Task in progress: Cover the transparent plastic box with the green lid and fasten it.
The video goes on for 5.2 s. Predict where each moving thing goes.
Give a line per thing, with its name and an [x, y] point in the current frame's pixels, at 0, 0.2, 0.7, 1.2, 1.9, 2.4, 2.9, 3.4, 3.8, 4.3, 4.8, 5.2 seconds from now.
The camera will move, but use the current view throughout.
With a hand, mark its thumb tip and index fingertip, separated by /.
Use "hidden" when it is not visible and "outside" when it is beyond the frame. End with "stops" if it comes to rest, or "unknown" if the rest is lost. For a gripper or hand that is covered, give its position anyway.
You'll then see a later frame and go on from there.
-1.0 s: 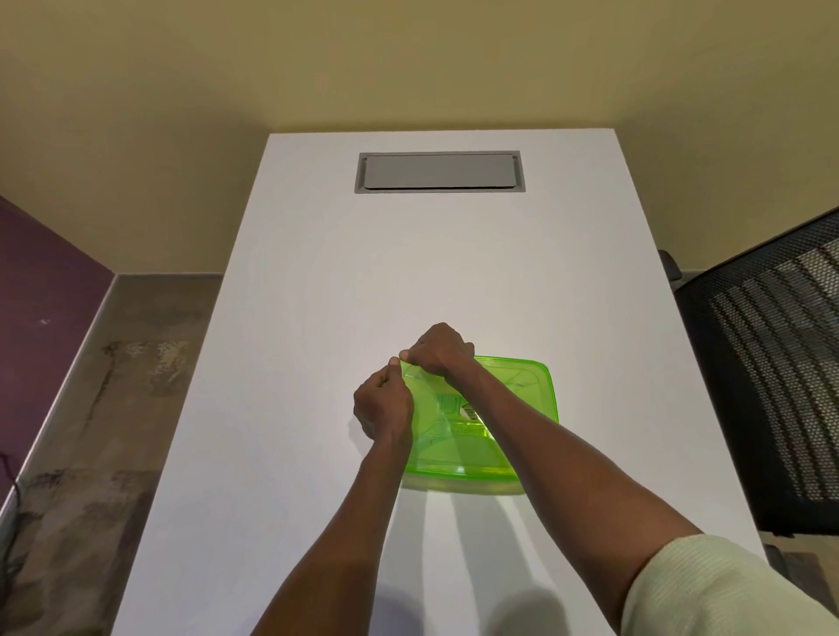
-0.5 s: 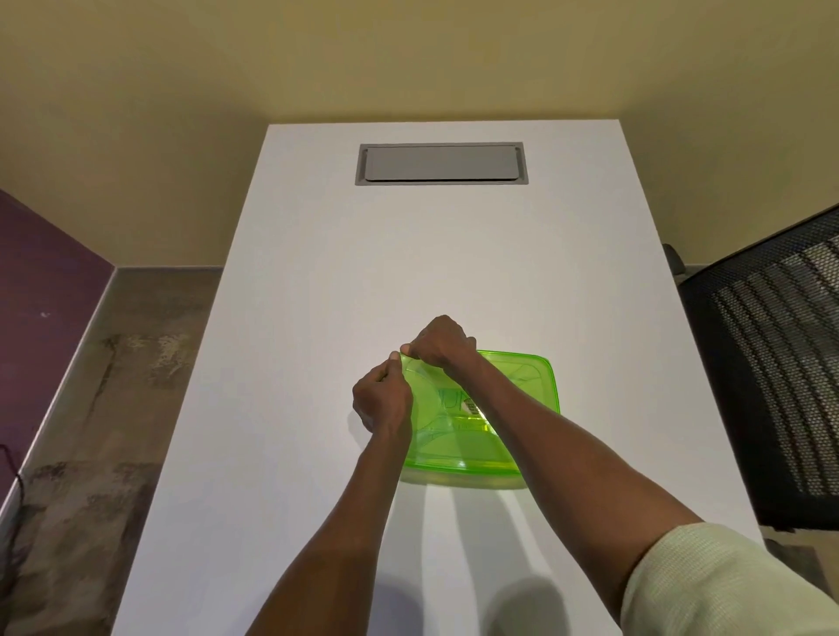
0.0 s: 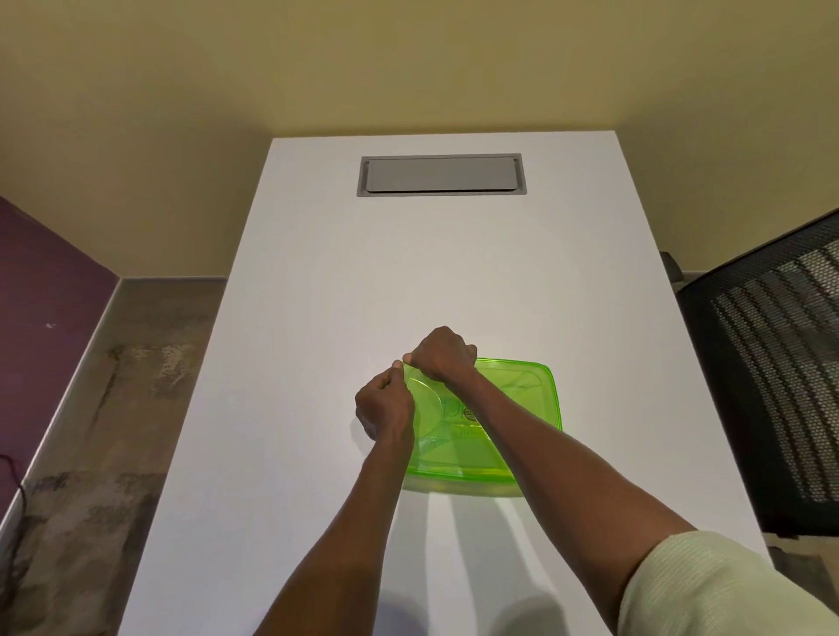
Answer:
left hand: [393, 361]/[407, 378] [397, 362]/[404, 373] [396, 437]/[397, 438] [390, 461]/[396, 454] [395, 457]/[374, 444] [522, 462]/[511, 422] [537, 464]/[526, 440] [538, 462]/[530, 435] [541, 448]/[531, 404] [542, 423]/[517, 367] [537, 424]/[517, 374] [536, 418]/[504, 364]
right hand: [405, 356]/[427, 357] [405, 355]/[415, 362] [403, 444]/[411, 448] [410, 493]/[407, 494] [444, 489]/[436, 493] [557, 469]/[566, 480] [548, 466]/[563, 483] [545, 465]/[561, 465] [552, 428]/[561, 437] [539, 365]/[559, 385] [529, 363]/[544, 364] [533, 365]/[550, 363]

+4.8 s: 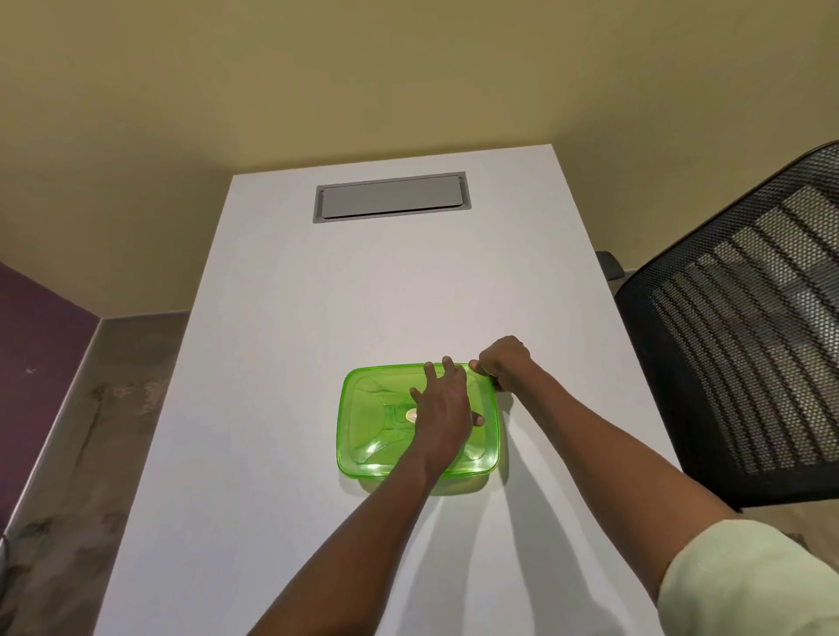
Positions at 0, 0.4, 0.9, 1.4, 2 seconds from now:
left hand: [477, 422]/[458, 377] [472, 416]/[443, 368] [402, 414]/[379, 372] [403, 418]/[386, 380] [402, 418]/[383, 379]
right hand: [469, 365]/[482, 365] [470, 366]/[488, 364] [424, 412]/[448, 373] stops

